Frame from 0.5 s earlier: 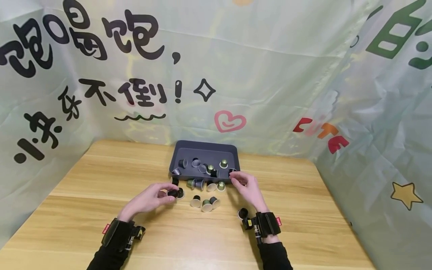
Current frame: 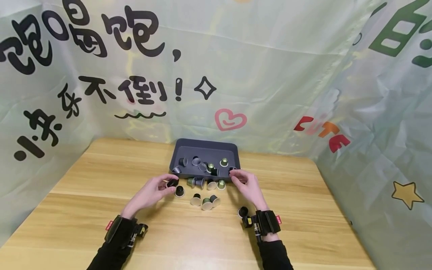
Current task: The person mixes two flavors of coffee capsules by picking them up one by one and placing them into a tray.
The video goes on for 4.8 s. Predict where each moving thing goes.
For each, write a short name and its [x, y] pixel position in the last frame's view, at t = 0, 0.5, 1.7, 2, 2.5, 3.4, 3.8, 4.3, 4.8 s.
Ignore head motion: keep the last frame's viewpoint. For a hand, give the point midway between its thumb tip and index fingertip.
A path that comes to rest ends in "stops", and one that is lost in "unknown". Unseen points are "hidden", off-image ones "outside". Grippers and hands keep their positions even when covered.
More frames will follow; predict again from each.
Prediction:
black coffee capsule: [172, 184] [176, 173] [184, 157] [185, 155] [191, 152] [193, 147] stops
left hand: [178, 185] [183, 174] [191, 159] [192, 157] [191, 151] [172, 169] stops
right hand: [234, 176] [235, 176] [235, 176] [235, 176] [235, 177] [224, 190] [221, 199] [219, 202] [218, 203]

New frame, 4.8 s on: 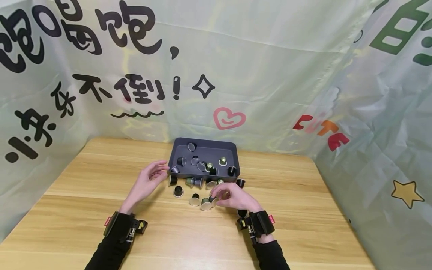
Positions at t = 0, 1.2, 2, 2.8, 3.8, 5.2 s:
dark gray coffee capsule: [214, 200] [218, 201] [220, 193] [223, 176] [225, 158] [219, 164]
right hand: [217, 203] [216, 207] [219, 196] [223, 178] [225, 159] [222, 164]

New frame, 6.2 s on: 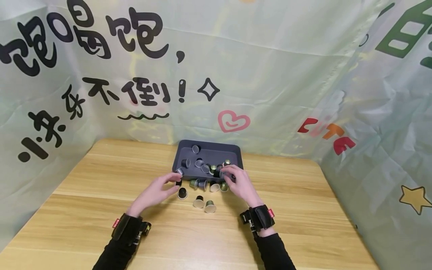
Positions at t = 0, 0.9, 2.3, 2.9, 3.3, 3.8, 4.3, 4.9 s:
left hand: [183, 183] [185, 187] [186, 190] [187, 191] [188, 193] [188, 194] [189, 197] [187, 201]

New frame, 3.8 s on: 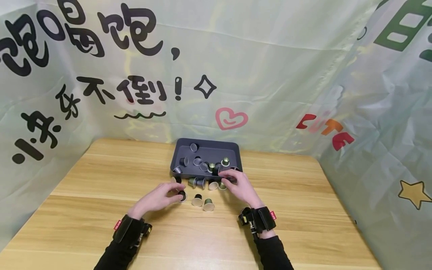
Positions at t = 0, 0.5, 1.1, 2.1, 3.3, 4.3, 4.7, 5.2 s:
black coffee capsule: [182, 196] [182, 198] [182, 198] [183, 196] hidden [197, 170] stops
left hand: [186, 193] [187, 196] [186, 200] [186, 198] [190, 164] [179, 175] stops
right hand: [224, 179] [224, 178] [224, 178] [224, 178] [239, 188] [243, 210] [243, 212] [244, 213]

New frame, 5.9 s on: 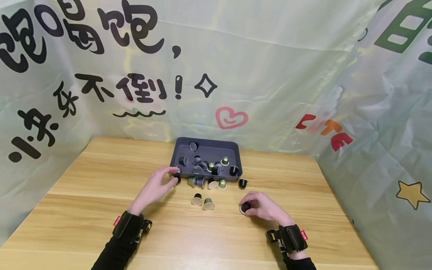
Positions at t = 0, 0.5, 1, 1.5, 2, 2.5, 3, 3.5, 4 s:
black coffee capsule: [245, 207] [245, 199] [241, 183] [233, 163] [226, 153] [222, 154] [218, 159] stops
left hand: [181, 175] [181, 176] [181, 176] [181, 177] [182, 177] [182, 177] [182, 177] [184, 179] [191, 183]
right hand: [246, 210] [246, 202] [242, 186] [234, 164] [227, 152] [223, 153] [230, 156] [242, 169] [244, 170]

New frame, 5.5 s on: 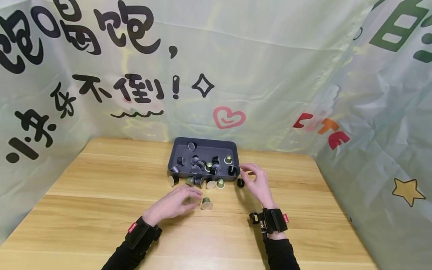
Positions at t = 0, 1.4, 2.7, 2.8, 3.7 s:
black coffee capsule: hidden [183, 203] [187, 197] [188, 195] [188, 184]
left hand: [201, 204] [187, 206] [193, 202] [194, 201] [195, 187]

